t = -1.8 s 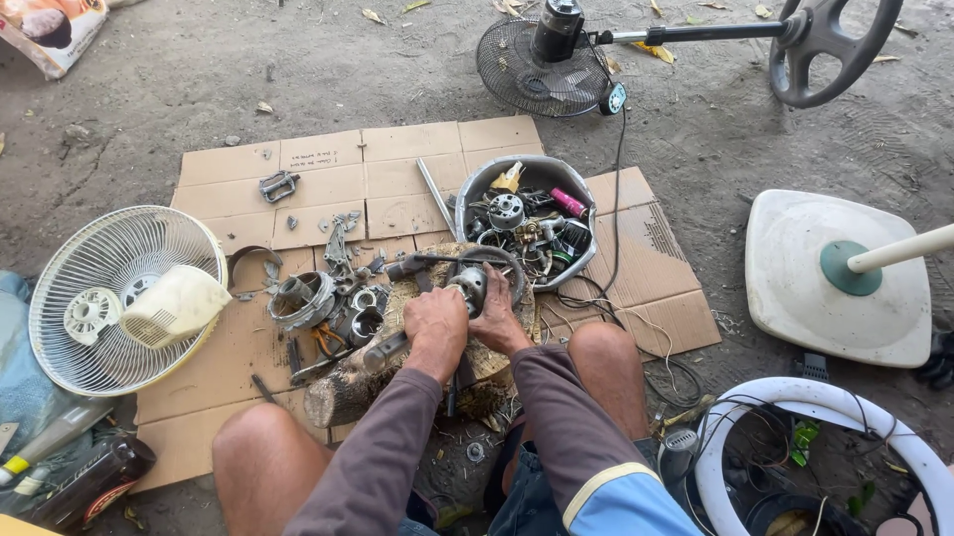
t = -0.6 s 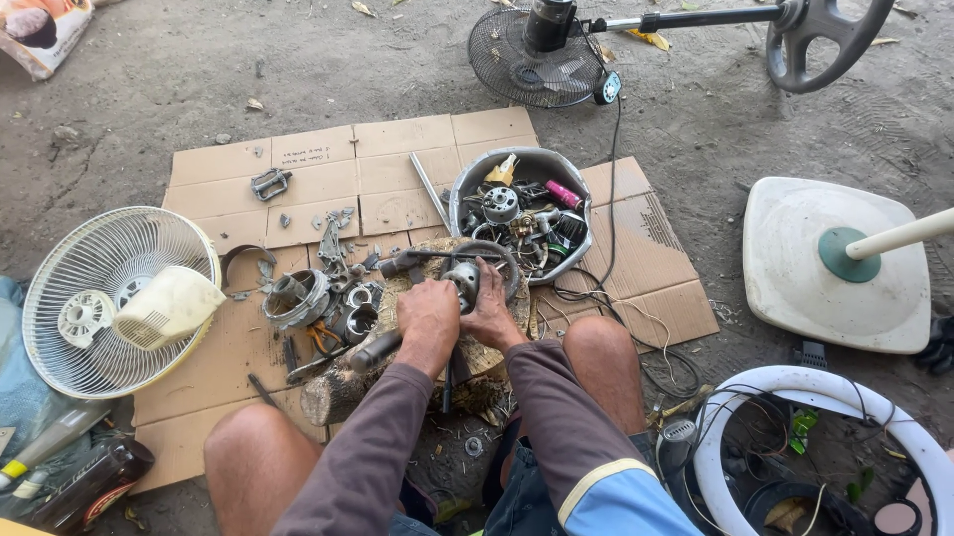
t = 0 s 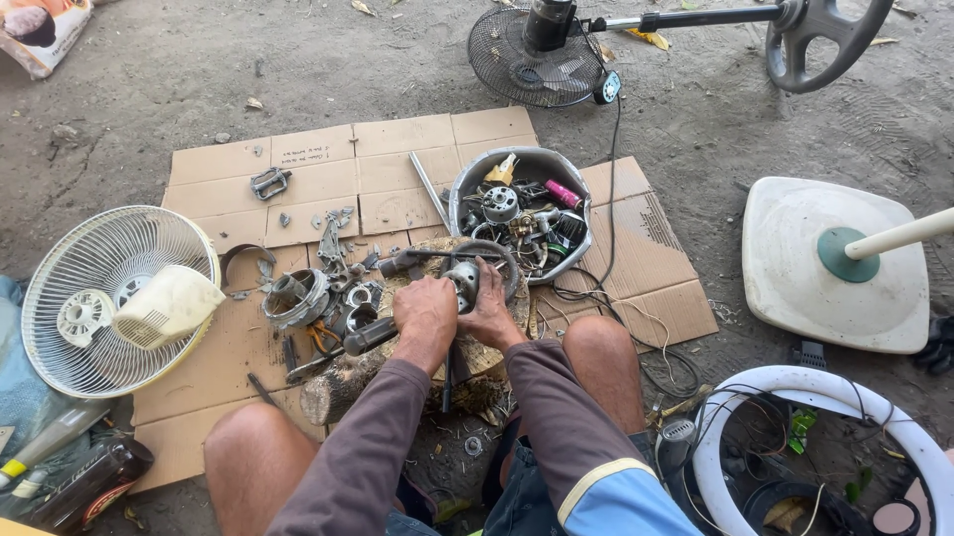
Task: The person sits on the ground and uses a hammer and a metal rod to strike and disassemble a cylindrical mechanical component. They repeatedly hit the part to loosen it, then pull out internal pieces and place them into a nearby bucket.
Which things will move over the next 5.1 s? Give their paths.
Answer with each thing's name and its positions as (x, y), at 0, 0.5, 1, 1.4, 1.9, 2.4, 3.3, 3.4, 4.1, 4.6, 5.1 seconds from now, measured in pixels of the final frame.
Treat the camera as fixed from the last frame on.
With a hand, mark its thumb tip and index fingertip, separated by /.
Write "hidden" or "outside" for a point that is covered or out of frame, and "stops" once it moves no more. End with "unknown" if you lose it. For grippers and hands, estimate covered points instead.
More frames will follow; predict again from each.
cylindrical metal motor housing with copper windings: (462, 283) (461, 288) (470, 286) (469, 283) (458, 287) (465, 284) (470, 278) (470, 281) (470, 282) (451, 275) (434, 267)
dark-handled screwdriver: (376, 333) (358, 345) (459, 237) (462, 197) (439, 274) (417, 260) (396, 344) (400, 335) (422, 349) hidden hidden
left hand: (429, 301)/(434, 312) (421, 305)/(426, 317) (469, 242)/(465, 248) (471, 206)/(467, 212) (457, 301)/(435, 292) (436, 293)/(412, 298) (405, 299)/(416, 316) (416, 295)/(410, 307) (433, 322)/(418, 320) (417, 287)/(459, 277) (429, 292)/(425, 264)
right hand: (443, 320)/(475, 255) (439, 322)/(477, 257) (441, 321)/(481, 254) (444, 317)/(486, 251) (441, 322)/(480, 255) (453, 319)/(481, 254) (453, 298)/(486, 260) (455, 298)/(488, 262) (451, 300)/(482, 264) (445, 297)/(454, 252) (486, 228)/(443, 215)

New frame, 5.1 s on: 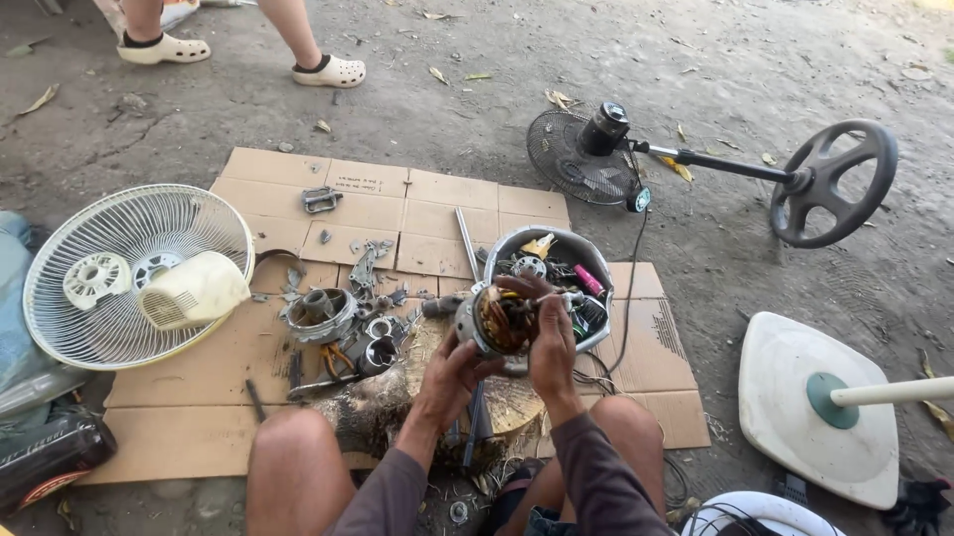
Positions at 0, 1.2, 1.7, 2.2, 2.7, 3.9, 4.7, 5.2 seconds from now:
cylindrical metal motor housing with copper windings: (493, 320) (528, 347) (515, 356) (566, 307) (516, 342) stops
motor rotor with steel shaft: hidden hidden hidden hidden hidden (551, 324) (500, 337) (462, 332)
left hand: (475, 342)/(474, 315) (546, 408)/(496, 314) (532, 397)/(495, 330) (466, 352)/(451, 329) (466, 362)/(462, 346) (461, 379)/(464, 364) (480, 363)/(483, 375) (443, 354)/(455, 375)
right hand: (558, 299)/(517, 277) (636, 302)/(604, 323) (613, 303)/(579, 322) (651, 275)/(619, 293) (526, 312)/(520, 327) (585, 289)/(569, 307) (544, 294)/(529, 293) (503, 357)/(521, 352)

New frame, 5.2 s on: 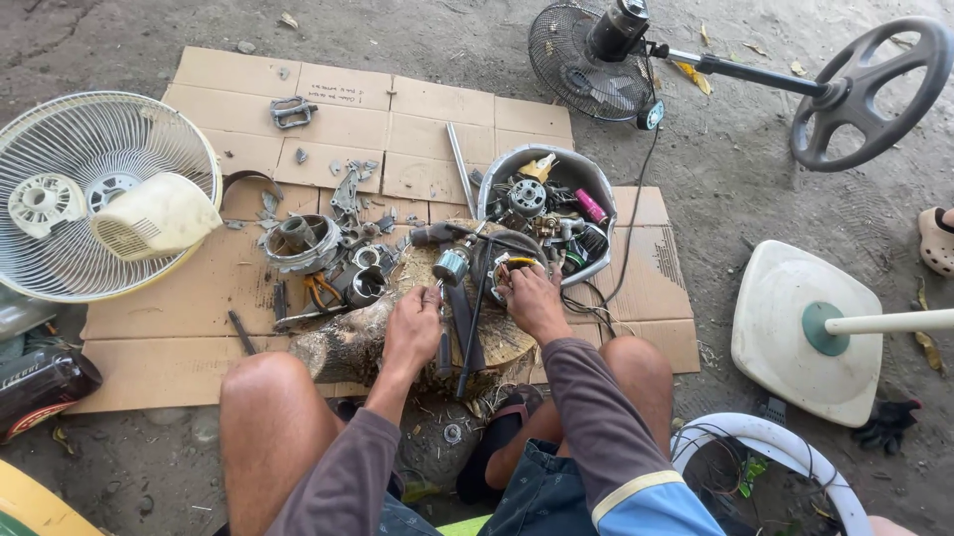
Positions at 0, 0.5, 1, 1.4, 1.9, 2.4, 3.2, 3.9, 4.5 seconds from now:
cylindrical metal motor housing with copper windings: (514, 277) (549, 254) (574, 226) (587, 229) (587, 233) (623, 226) (528, 246) (437, 294) (419, 288)
motor rotor with steel shaft: (450, 266) (452, 272) (461, 287) (408, 277) (476, 293) (518, 289) hidden hidden hidden
thin dark metal pin: (489, 238) (489, 238) (489, 238) (489, 238) (489, 238) (489, 238) (489, 239) (489, 240) (501, 260)
left hand: (430, 290)/(444, 311) (435, 296)/(445, 312) (442, 306)/(445, 326) (395, 303)/(411, 315) (446, 310)/(462, 324) (501, 300)/(513, 315) (555, 256)/(512, 200) (396, 270)/(422, 262) (370, 263)/(405, 260)
right hand: (495, 290)/(514, 285) (581, 245)/(569, 236) (614, 237)/(603, 221) (631, 235)/(612, 218) (632, 236)/(614, 219) (667, 239)/(646, 221) (549, 241)/(531, 223) (523, 246)/(502, 267) (461, 321)/(471, 316)

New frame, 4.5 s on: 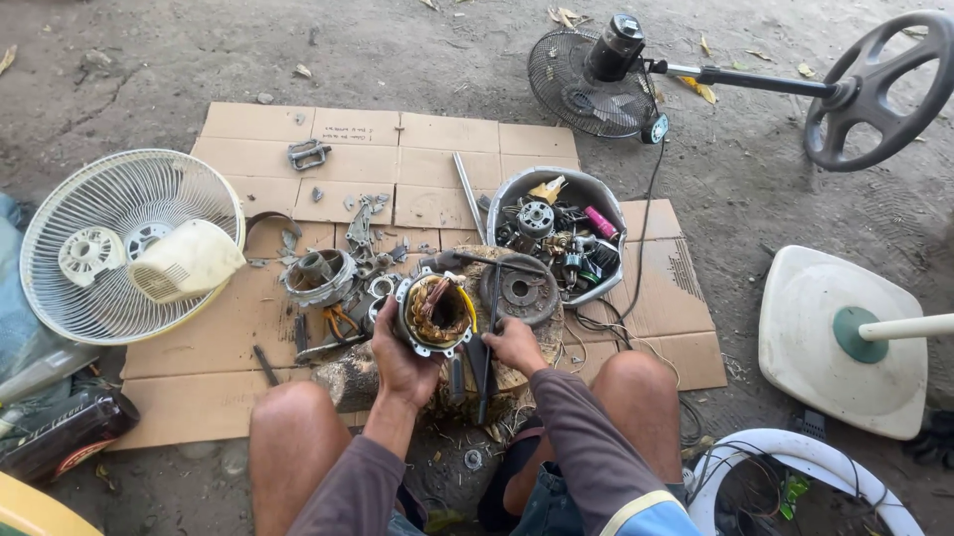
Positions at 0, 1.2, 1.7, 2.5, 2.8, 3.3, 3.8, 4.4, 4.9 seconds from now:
cylindrical metal motor housing with copper windings: (435, 313) (443, 338) (551, 215) (552, 241) (555, 247) (555, 236) (556, 210) (547, 232) (544, 242)
long dark metal rod: (489, 342) (544, 260) (542, 275) hidden hidden hidden (530, 276) hidden hidden
left hand: (386, 292)/(421, 286) (398, 311)/(433, 307) (583, 223)/(528, 165) (577, 277)/(547, 200) (574, 283)/(557, 207) (580, 264)/(553, 198) (582, 228)/(552, 173) (570, 261)/(555, 187) (566, 274)/(559, 207)
right hand: (482, 340)/(492, 335) (525, 274)/(521, 273) (522, 275)/(517, 270) (522, 285)/(513, 277) (524, 283)/(514, 274) (521, 284)/(510, 285) (513, 272)/(509, 271) (528, 273)/(516, 278) (520, 280)/(510, 283)

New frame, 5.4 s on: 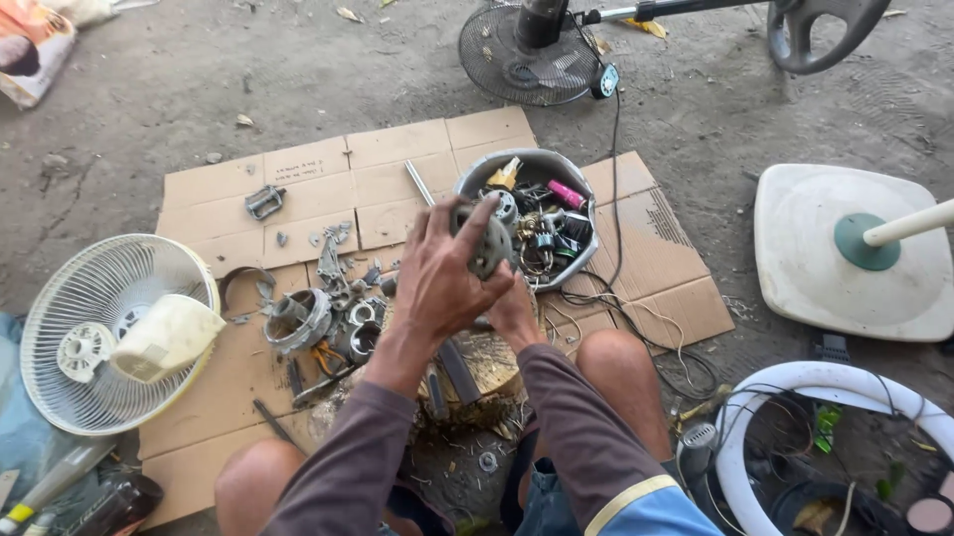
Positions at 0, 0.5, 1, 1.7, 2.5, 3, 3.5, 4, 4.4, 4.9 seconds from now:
cylindrical metal motor housing with copper windings: (480, 240) (475, 226) (469, 259) (473, 232) (471, 233) (463, 248) (460, 265) (429, 189) (455, 243) (370, 262)
left hand: (499, 268)/(495, 200) (493, 248)/(480, 192) (503, 278)/(479, 211) (495, 253)/(485, 200) (504, 253)/(485, 235) (495, 255)/(472, 197) (491, 273)/(471, 214) (482, 194)/(440, 116) (480, 257)/(462, 201) (328, 222)/(356, 217)
right hand: (462, 285)/(467, 272) (472, 305)/(465, 288) (466, 325)/(459, 309) (464, 318)/(457, 307) (492, 307)/(485, 300) (478, 281)/(492, 252) (483, 336)/(473, 314) (449, 342)/(457, 323) (437, 327)/(454, 313) (431, 298)/(437, 294)

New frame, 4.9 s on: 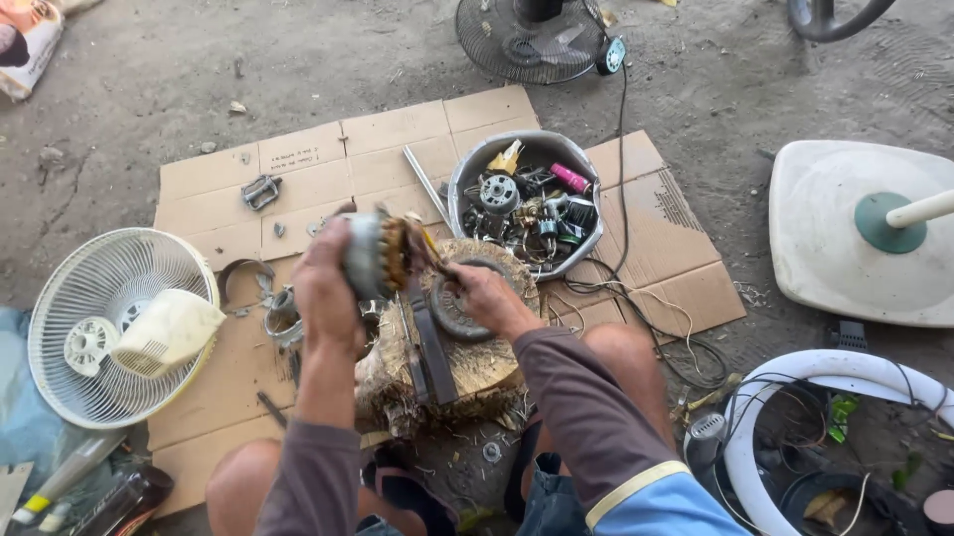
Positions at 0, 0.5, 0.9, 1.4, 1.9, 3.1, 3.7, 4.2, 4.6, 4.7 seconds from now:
cylindrical metal motor housing with copper windings: (376, 256) (359, 259) (330, 285) (334, 280) (392, 263) (444, 247) (449, 228) (321, 334) (453, 314) (440, 283)
long dark metal rod: (444, 270) (439, 268) (428, 270) (434, 265) (444, 279) hidden hidden (438, 216) (488, 294) (480, 269)
left hand: (331, 215)/(360, 208) (302, 226)/(334, 215) (264, 250)/(332, 219) (268, 253)/(313, 232) (414, 270)/(382, 209) (471, 260)/(454, 212) (482, 242)/(452, 192) (267, 315)/(291, 278) (463, 317)/(454, 310) (476, 323)/(462, 312)
right hand: (440, 286)/(447, 281) (445, 288)/(452, 289) (443, 287)/(450, 289) (442, 291)/(451, 287) (443, 296)/(448, 295) (451, 299)/(450, 290) (447, 294)/(450, 295) (449, 271)/(449, 276) (490, 277)/(474, 303) (492, 279)/(483, 304)

